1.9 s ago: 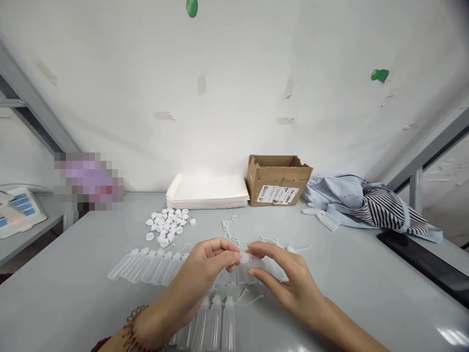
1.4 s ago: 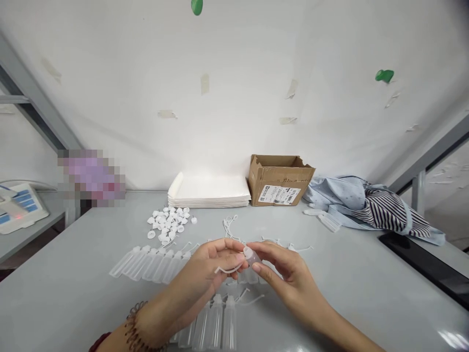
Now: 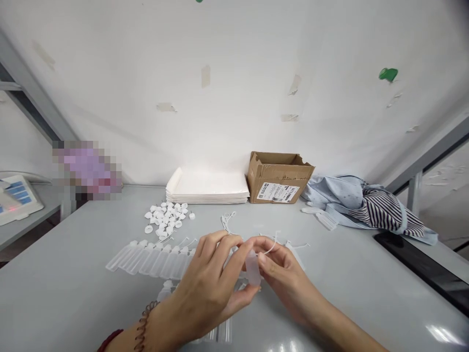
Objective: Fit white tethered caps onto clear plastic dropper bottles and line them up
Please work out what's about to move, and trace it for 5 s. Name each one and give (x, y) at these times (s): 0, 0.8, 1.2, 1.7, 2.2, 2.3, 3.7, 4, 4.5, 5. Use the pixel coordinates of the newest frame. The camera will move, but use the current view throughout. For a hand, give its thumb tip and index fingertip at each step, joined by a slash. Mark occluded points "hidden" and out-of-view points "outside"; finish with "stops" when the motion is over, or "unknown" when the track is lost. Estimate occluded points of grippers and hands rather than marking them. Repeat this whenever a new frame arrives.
clear plastic dropper bottle: (253, 268) (251, 276) (244, 317) (240, 319) stops
white tethered cap: (253, 252) (253, 258) (243, 292) (241, 295) stops
white tethered cap: hidden hidden hidden hidden hidden hidden hidden hidden (232, 217) (222, 203)
left hand: (251, 274)/(255, 247) (251, 283)/(253, 255) (241, 334)/(246, 290) (239, 343)/(241, 304) (238, 344)/(238, 307) (238, 344)/(239, 306) (239, 324)/(233, 288) (217, 224)/(221, 227) (241, 211)/(240, 203) (227, 193)/(227, 201)
right hand: (257, 255)/(244, 248) (259, 246)/(258, 255) (260, 290)/(258, 275) (263, 294)/(255, 308) (262, 300)/(255, 313) (262, 300)/(254, 310) (286, 230)/(284, 233) (317, 217)/(312, 217) (319, 219)/(314, 218) (320, 220)/(320, 216)

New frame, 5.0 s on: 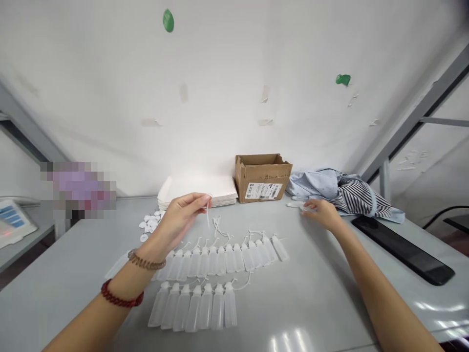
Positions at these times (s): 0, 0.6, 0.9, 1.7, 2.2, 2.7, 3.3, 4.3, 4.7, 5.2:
clear plastic dropper bottle: (307, 208) (261, 228) (242, 245) (236, 253) (245, 256) (242, 271) (246, 281) (243, 305) stops
white tethered cap: (208, 205) (219, 227) (228, 239) (232, 251) (247, 239) (244, 254) (247, 264) (245, 285) stops
left hand: (211, 196)/(213, 203) (216, 224)/(218, 225) (228, 236)/(229, 239) (235, 244)/(237, 247) (233, 252)/(235, 232) (239, 276)/(244, 251) (243, 289)/(246, 263) (247, 321)/(234, 297) (244, 324)/(233, 297) (246, 337)/(232, 300)
right hand: (304, 212)/(304, 209) (259, 228)/(259, 223) (243, 251)/(241, 241) (242, 259)/(230, 243) (248, 244)/(240, 241) (249, 259)/(233, 254) (253, 270)/(249, 266) (251, 286)/(254, 298) (252, 286)/(254, 299) (248, 265)/(254, 272)

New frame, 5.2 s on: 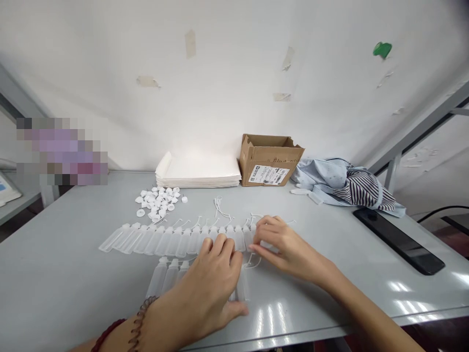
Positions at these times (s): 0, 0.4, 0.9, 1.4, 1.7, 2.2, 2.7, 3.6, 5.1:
clear plastic dropper bottle: (299, 191) (299, 191) (299, 191) (299, 191) (299, 191) (299, 191) (292, 196) (294, 198) (252, 222)
white tethered cap: hidden hidden hidden (215, 204) (215, 204) (213, 204) (198, 209) (196, 205) (232, 224)
left hand: (245, 312)/(233, 278) (252, 302)/(237, 254) (211, 201)/(216, 199) (210, 202)/(211, 207) (217, 205)/(217, 198) (217, 211)/(217, 202) (196, 204)/(197, 211) (196, 205)/(197, 212) (230, 218)/(230, 224)
right hand: (252, 246)/(258, 253) (293, 192)/(293, 197) (303, 198)/(297, 189) (304, 199)/(294, 191) (305, 200)/(293, 193) (305, 201)/(293, 195) (297, 200)/(290, 195) (298, 201)/(291, 196) (241, 232)/(236, 222)

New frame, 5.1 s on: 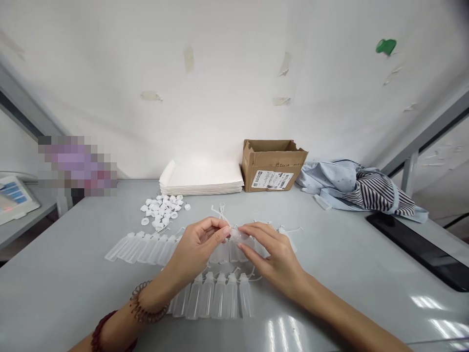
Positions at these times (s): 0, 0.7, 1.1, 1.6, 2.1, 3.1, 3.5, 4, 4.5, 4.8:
clear plastic dropper bottle: (245, 238) (243, 240) (243, 246) (245, 244) (251, 251) (263, 302) (264, 301) (262, 293) (262, 290) (262, 295)
white tethered cap: (233, 234) (233, 239) (234, 242) (243, 234) (243, 239) (263, 278) (267, 281) (262, 273) (258, 268) (257, 272)
left hand: (230, 227)/(232, 233) (235, 240)/(231, 236) (239, 244)/(241, 245) (247, 261)/(248, 226) (250, 260)/(252, 235) (265, 326)/(266, 285) (263, 316)/(267, 278) (266, 312)/(262, 274) (267, 309)/(262, 275) (266, 319)/(261, 285)
right hand: (243, 242)/(237, 232) (241, 247)/(233, 236) (237, 252)/(237, 241) (245, 244)/(242, 232) (242, 246)/(248, 244) (275, 283)/(274, 261) (277, 239)/(284, 240) (272, 279)/(267, 279) (272, 266)/(262, 276) (273, 271)/(263, 282)

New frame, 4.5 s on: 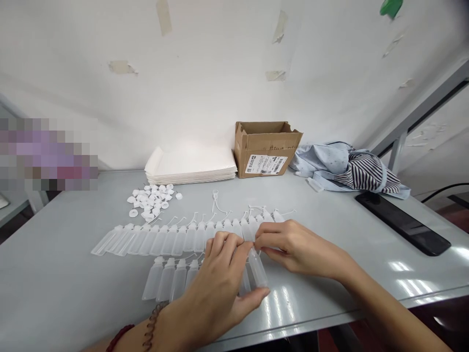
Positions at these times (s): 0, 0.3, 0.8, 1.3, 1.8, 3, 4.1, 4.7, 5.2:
clear plastic dropper bottle: (314, 185) (314, 185) (314, 185) (314, 185) hidden (313, 181) (236, 206) (235, 217) (234, 225)
white tethered cap: hidden hidden hidden hidden hidden (194, 199) (212, 207) (222, 215) (222, 222)
left hand: (262, 288)/(257, 257) (262, 297)/(256, 267) (259, 295)/(253, 270) (257, 296)/(253, 270) (213, 213)/(215, 218) (194, 200)/(196, 205) (215, 208)/(214, 206) (223, 217)/(223, 214) (224, 223)/(221, 221)
right hand: (267, 248)/(257, 258) (267, 253)/(258, 263) (266, 254)/(257, 265) (266, 257)/(256, 265) (286, 184)/(287, 191) (312, 186)/(310, 179) (231, 206)/(232, 203) (231, 223)/(229, 216) (234, 229)/(227, 220)

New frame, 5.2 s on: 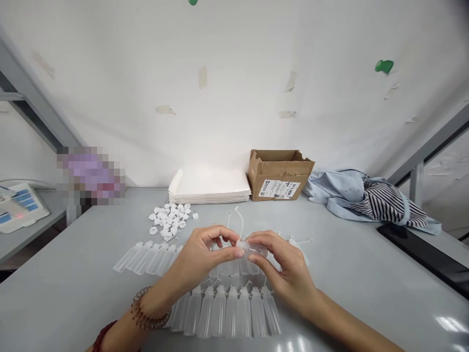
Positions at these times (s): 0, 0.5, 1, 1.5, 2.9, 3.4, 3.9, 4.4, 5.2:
clear plastic dropper bottle: (255, 250) (253, 251) (254, 251) (262, 247) (260, 252) (265, 257) (283, 287) (290, 312) (285, 308)
white tethered cap: (241, 245) (242, 247) (244, 248) (248, 241) (252, 241) (253, 247) (274, 267) (281, 288) (278, 286)
left hand: (243, 247)/(239, 245) (248, 251)/(245, 250) (256, 259)/(253, 270) (247, 247)/(250, 254) (248, 267)/(259, 242) (253, 266)/(259, 241) (273, 300)/(281, 268) (284, 332)/(284, 296) (300, 343)/(279, 293)
right hand: (253, 254)/(247, 244) (257, 257)/(245, 247) (265, 260)/(238, 244) (263, 250)/(249, 237) (249, 253)/(249, 242) (247, 257)/(248, 248) (292, 275)/(281, 278) (304, 287)/(297, 299) (297, 284)/(289, 293)

